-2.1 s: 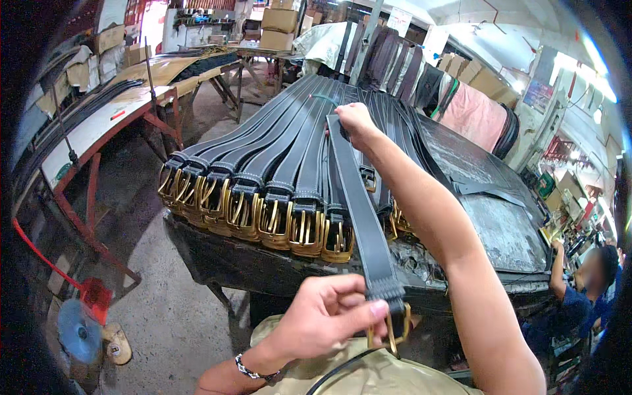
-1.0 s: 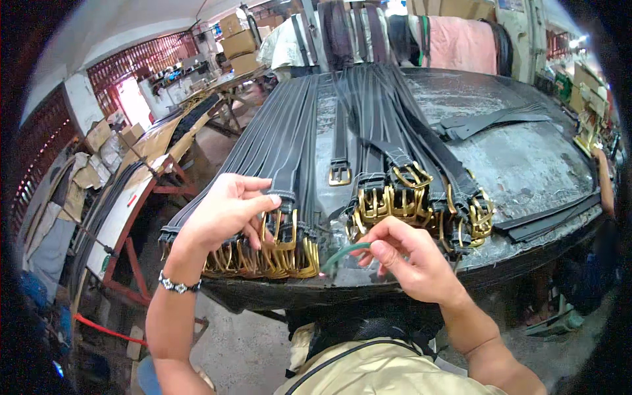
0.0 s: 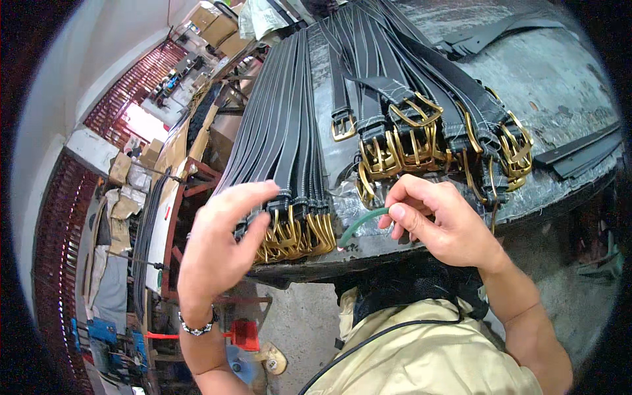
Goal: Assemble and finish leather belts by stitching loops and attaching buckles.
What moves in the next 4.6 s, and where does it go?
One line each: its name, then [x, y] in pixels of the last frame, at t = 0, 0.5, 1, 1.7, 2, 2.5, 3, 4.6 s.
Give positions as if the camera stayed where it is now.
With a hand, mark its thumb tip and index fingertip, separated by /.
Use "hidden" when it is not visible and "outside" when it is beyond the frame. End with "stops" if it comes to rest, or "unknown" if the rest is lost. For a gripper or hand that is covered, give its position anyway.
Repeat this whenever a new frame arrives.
curved green incense stick: [360, 219] [359, 223] [359, 225] [368, 226] [367, 229] [366, 250] [370, 224] [409, 155]
black belt with brass buckle: [343, 59] [343, 59] [343, 59] [343, 59] [343, 59] [344, 59] [332, 58] [356, 116]
left hand: [260, 219]/[271, 186] [269, 247]/[283, 201] [286, 256]/[291, 225] [294, 243]/[290, 178] [291, 218]/[283, 156] [403, 129]/[428, 100] [274, 93]/[288, 94] [384, 280]/[387, 235]
right hand: [394, 208]/[394, 213] [390, 217]/[395, 215] [391, 217]/[395, 216] [395, 212]/[397, 214] [392, 216]/[394, 216] [393, 235]/[390, 230] [402, 208]/[399, 209] [435, 158]/[426, 158]

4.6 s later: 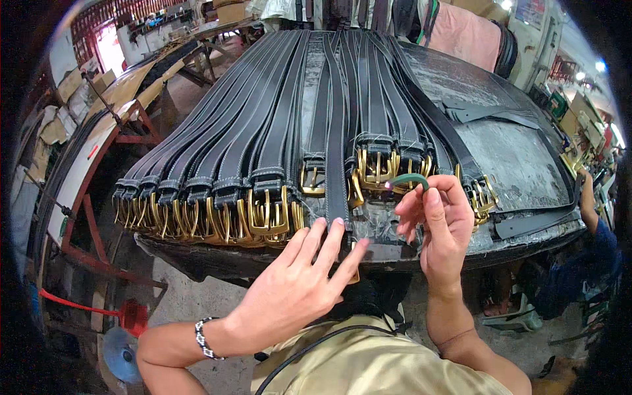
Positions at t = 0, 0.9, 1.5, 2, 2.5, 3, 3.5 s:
curved green incense stick: [409, 178] [450, 172] [433, 164] [439, 169] [430, 173] [426, 178] [425, 178]
black belt with brass buckle: [336, 128] [331, 76] [333, 125] [325, 69] [318, 24] [318, 1] [297, 73]
left hand: [343, 289]/[360, 244] [386, 47]/[394, 37] [294, 260]/[308, 239] unknown
right hand: [434, 187]/[420, 186] [457, 188]/[445, 183] [446, 184]/[436, 180] [451, 189]/[441, 184] [446, 191]/[435, 187] stops

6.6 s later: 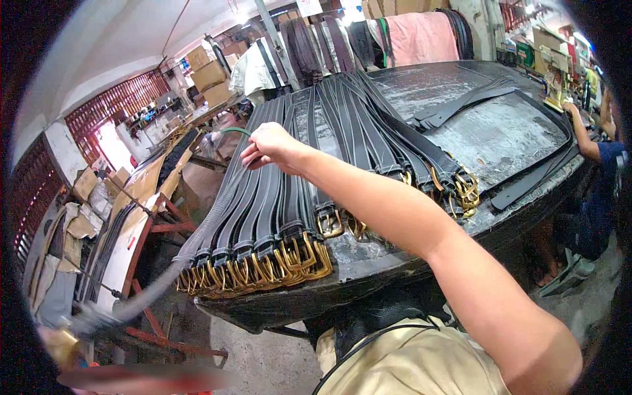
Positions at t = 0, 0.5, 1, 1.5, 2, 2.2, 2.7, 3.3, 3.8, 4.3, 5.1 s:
curved green incense stick: [234, 129] [238, 130] [200, 181] [216, 158] [238, 126] [260, 125] [298, 160] [404, 261] [394, 270] [373, 256] [368, 267]
black belt with brass buckle: [222, 202] [261, 217] [230, 247] [236, 227] [296, 198] [301, 197] [324, 185] [318, 191] [330, 213] [333, 222] [335, 228]
right hand: [245, 138]/[241, 144] [249, 143]/[245, 148] [222, 186]/[216, 195] [233, 162]/[228, 170] [251, 130]/[248, 140] [270, 127]/[268, 136] [268, 90]/[273, 99] [414, 252]/[420, 244] [409, 262]/[410, 256] [394, 252]/[396, 249] [389, 263]/[391, 258]

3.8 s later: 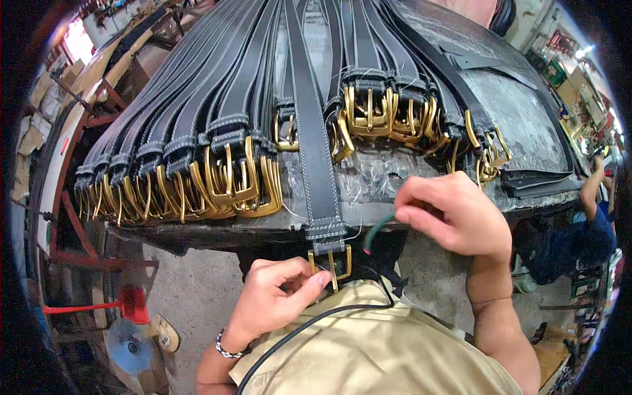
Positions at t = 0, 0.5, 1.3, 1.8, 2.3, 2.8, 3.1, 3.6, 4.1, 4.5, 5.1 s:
curved green incense stick: [378, 226] [357, 197] [344, 211] [371, 198] [367, 207] [375, 208] [353, 245] [350, 244] [371, 208] [388, 205] [372, 238]
black belt with brass buckle: [310, 114] [310, 128] [310, 138] stops
left hand: [325, 275]/[316, 282] [302, 221]/[289, 226] [284, 240]/[281, 235] [271, 240]/[254, 259] [324, 245]/[295, 249] [312, 242]/[298, 245] [296, 249]/[295, 249] [297, 258]/[301, 256] [314, 260]/[287, 268] [342, 250]/[351, 229] [309, 261]/[309, 253]
right hand: [403, 223]/[406, 214] [391, 204]/[393, 200] [376, 214]/[383, 210] [402, 205]/[406, 202] [397, 211]/[405, 208] [402, 215]/[406, 209] [386, 240]/[392, 231] [381, 240]/[387, 234] [400, 220]/[402, 212] [420, 210]/[422, 203] [400, 240]/[406, 234]

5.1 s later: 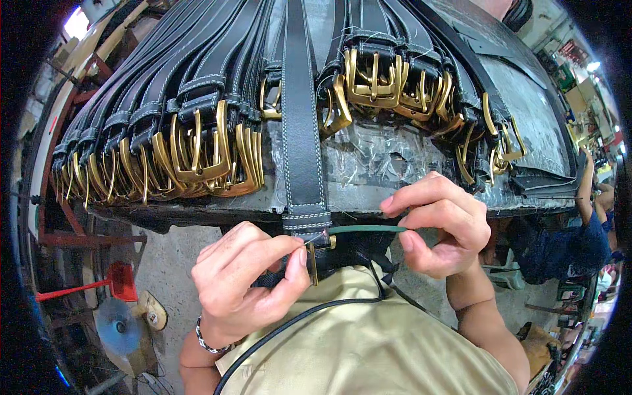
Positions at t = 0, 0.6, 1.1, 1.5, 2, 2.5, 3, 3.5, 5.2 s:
curved green incense stick: [367, 228] [386, 208] [418, 226] [410, 228] [389, 199] [379, 234] [334, 223] [332, 225] [362, 226]
left hand: [293, 250]/[293, 242] [284, 237]/[262, 230] [303, 251]/[280, 151] [283, 241]/[258, 184] [285, 229]/[264, 183] [301, 241]/[285, 240] [277, 249]/[276, 246] [277, 252]/[276, 252] [295, 245]/[301, 233]
right hand: [398, 231]/[406, 226] [421, 215]/[425, 207] [461, 227]/[464, 214] [450, 232]/[456, 214] [430, 214]/[438, 205] [415, 227]/[422, 217] [370, 223]/[376, 217] [365, 223]/[372, 217] [394, 224]/[399, 218]

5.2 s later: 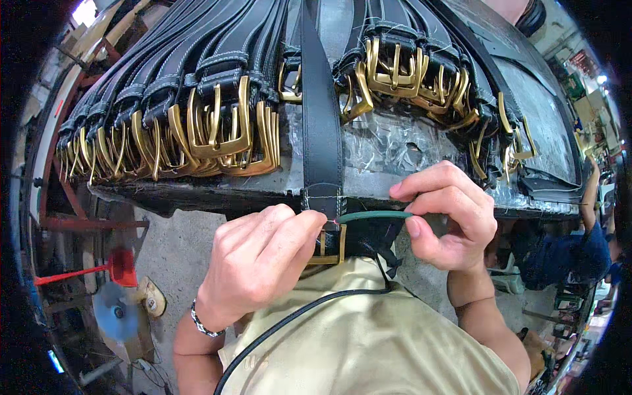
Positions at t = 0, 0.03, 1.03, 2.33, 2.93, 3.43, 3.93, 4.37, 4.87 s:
curved green incense stick: [375, 214] [375, 214] [394, 164] [371, 194] [391, 146] [407, 77] outside outside outside
black belt with brass buckle: [320, 104] [319, 103] [320, 102] [318, 88] [319, 72] [312, 9] outside [306, 13] [287, 44]
left hand: [305, 231]/[314, 218] [305, 230]/[312, 217] [329, 240]/[324, 227] [306, 216]/[316, 210] [312, 227]/[277, 196] [309, 217]/[303, 88] [257, 209]/[260, 74] [212, 334]/[193, 212] [238, 393]/[231, 336]
right hand: [406, 214]/[413, 208] [407, 213]/[413, 207] [429, 181]/[433, 173] [405, 200]/[412, 193] [431, 164]/[429, 160] [438, 101]/[408, 105] outside outside outside

